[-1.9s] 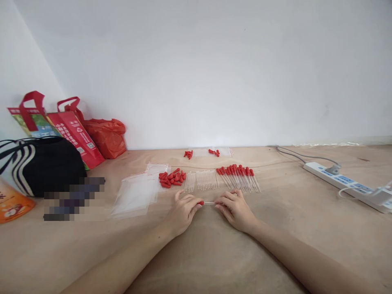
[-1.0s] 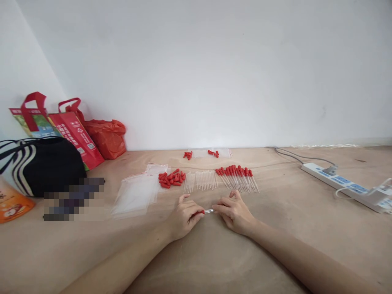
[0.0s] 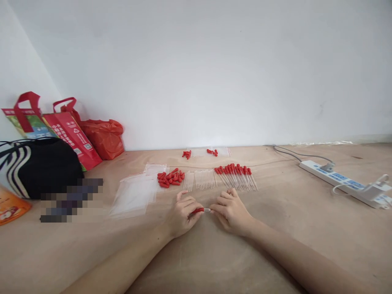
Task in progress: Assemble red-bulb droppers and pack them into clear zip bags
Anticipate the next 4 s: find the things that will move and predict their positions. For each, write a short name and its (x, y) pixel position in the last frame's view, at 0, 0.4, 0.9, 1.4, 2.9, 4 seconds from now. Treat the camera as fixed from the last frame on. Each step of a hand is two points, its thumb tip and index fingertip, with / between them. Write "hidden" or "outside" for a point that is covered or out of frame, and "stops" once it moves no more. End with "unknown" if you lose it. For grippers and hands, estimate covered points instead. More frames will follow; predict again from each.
red rubber bulb: (198, 211) (216, 189) (230, 171) hidden hidden hidden
clear glass dropper tube: (209, 210) (223, 182) hidden hidden hidden hidden
red rubber bulb: hidden hidden hidden (173, 180) (201, 205) (203, 207)
clear glass dropper tube: hidden hidden hidden hidden (219, 197) (212, 207)
left hand: (202, 211)/(202, 213) (195, 207)/(196, 188) (195, 207)/(196, 205) (179, 178)/(177, 179) (203, 207)/(205, 204) (205, 207)/(206, 210)
right hand: (212, 210)/(211, 212) (223, 182)/(221, 187) (228, 173)/(229, 176) (219, 176)/(219, 181) (223, 199)/(219, 199) (218, 208)/(213, 208)

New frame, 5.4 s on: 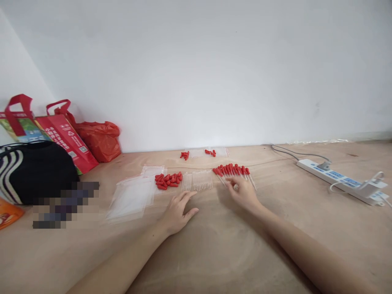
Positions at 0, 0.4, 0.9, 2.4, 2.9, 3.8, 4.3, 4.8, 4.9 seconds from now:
red rubber bulb: (219, 173) (231, 171) hidden hidden hidden hidden hidden hidden hidden
red rubber bulb: hidden hidden hidden hidden hidden (201, 199) (200, 201) (201, 207) (201, 208)
clear glass dropper tube: hidden hidden hidden (218, 196) (212, 193) (211, 199) (210, 201) (209, 206) (209, 208)
left hand: (196, 208)/(198, 194) (196, 209)/(199, 206) (196, 209)/(199, 206) (183, 170)/(180, 178) unknown
right hand: (228, 184)/(225, 182) (229, 173)/(229, 174) (216, 175)/(218, 179) (223, 200)/(220, 203) (217, 197)/(215, 200) (218, 202)/(210, 200) (218, 203)/(209, 200) (217, 205)/(208, 205) (218, 205)/(209, 207)

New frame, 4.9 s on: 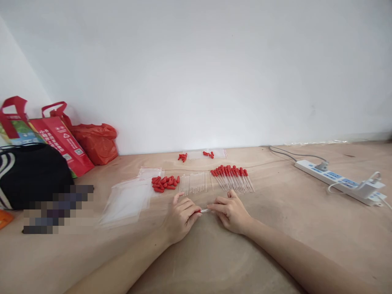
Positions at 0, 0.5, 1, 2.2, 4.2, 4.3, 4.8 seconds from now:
red rubber bulb: hidden hidden hidden hidden hidden (191, 181) (199, 205)
clear glass dropper tube: hidden hidden hidden hidden (223, 192) (222, 193) (214, 200)
left hand: (200, 212)/(201, 214) (202, 214)/(202, 217) (200, 209)/(201, 211) (194, 208)/(195, 208) unknown
right hand: (216, 208)/(206, 210) (212, 212)/(210, 217) (210, 209)/(207, 210) (221, 176)/(223, 183) (230, 198)/(223, 197) (229, 198)/(223, 199) (220, 204)/(218, 206)

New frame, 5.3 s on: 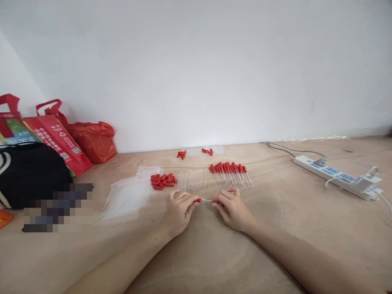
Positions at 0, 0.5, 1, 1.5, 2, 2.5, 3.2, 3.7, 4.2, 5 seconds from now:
red rubber bulb: (198, 200) (198, 208) (198, 213) (199, 210) (216, 168) hidden hidden hidden hidden hidden
clear glass dropper tube: (209, 201) (206, 207) (207, 211) (206, 210) hidden hidden hidden hidden hidden hidden
clear glass dropper tube: hidden hidden hidden hidden hidden hidden hidden (222, 191) (211, 201) (206, 205)
left hand: (197, 202)/(201, 202) (199, 207)/(200, 211) (201, 211)/(202, 215) (200, 208)/(202, 207) (191, 204)/(190, 205) (191, 204)/(190, 205) (178, 195)/(178, 196) (170, 185)/(171, 186) (195, 204)/(199, 199) (198, 205)/(200, 209)
right hand: (216, 203)/(213, 205) (215, 206)/(210, 210) (212, 209)/(211, 215) (211, 211)/(210, 213) (221, 172)/(220, 173) (213, 172)/(214, 175) (208, 176)/(208, 175) (227, 197)/(221, 194) (217, 203)/(212, 204) (213, 206)/(205, 205)

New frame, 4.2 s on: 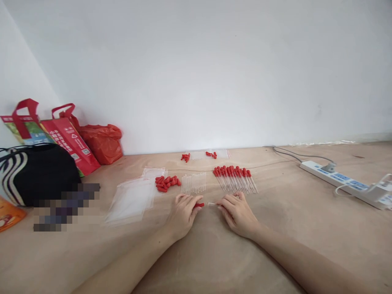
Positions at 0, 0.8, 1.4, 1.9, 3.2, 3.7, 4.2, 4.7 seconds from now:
red rubber bulb: (200, 205) (202, 208) (201, 215) (200, 214) hidden hidden hidden hidden
clear glass dropper tube: (215, 204) (210, 209) (210, 214) (207, 215) hidden hidden hidden hidden
clear glass dropper tube: hidden hidden hidden hidden hidden hidden (228, 191) (221, 197)
left hand: (199, 207)/(203, 202) (203, 208)/(204, 212) (205, 215)/(205, 219) (201, 213)/(202, 215) (195, 210)/(200, 205) (181, 190)/(182, 188) (181, 186)/(184, 186) (189, 217)/(194, 209)
right hand: (222, 207)/(216, 208) (218, 210)/(210, 209) (213, 214)/(211, 217) (212, 214)/(211, 215) (206, 179)/(209, 182) (207, 178)/(208, 182) (231, 195)/(228, 196) (226, 201)/(222, 202)

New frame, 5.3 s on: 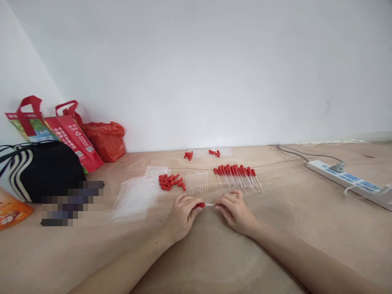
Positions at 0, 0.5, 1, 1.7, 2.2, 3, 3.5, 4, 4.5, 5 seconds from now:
red rubber bulb: (200, 205) (201, 209) (202, 215) (203, 196) (218, 166) hidden hidden hidden hidden hidden
clear glass dropper tube: (213, 205) (211, 208) (211, 214) (214, 204) hidden hidden hidden hidden hidden hidden
red rubber bulb: hidden hidden hidden hidden hidden (178, 188) (193, 204) (195, 200) (199, 207) (202, 203)
clear glass dropper tube: hidden hidden hidden hidden hidden hidden (210, 176) (227, 188) (222, 198) (215, 203)
left hand: (201, 207)/(205, 206) (202, 209)/(205, 212) (204, 216)/(205, 219) (197, 209)/(201, 200) (195, 214)/(198, 209) (187, 186)/(180, 194) (190, 207)/(186, 210) (199, 203)/(198, 204) (199, 208)/(206, 205) (203, 205)/(205, 206)
right hand: (218, 206)/(215, 209) (218, 209)/(214, 212) (217, 214)/(213, 219) (217, 209)/(216, 213) (219, 174)/(220, 174) (208, 178)/(211, 181) (212, 177)/(213, 181) (233, 195)/(225, 189) (226, 200)/(223, 203) (222, 206)/(218, 206)

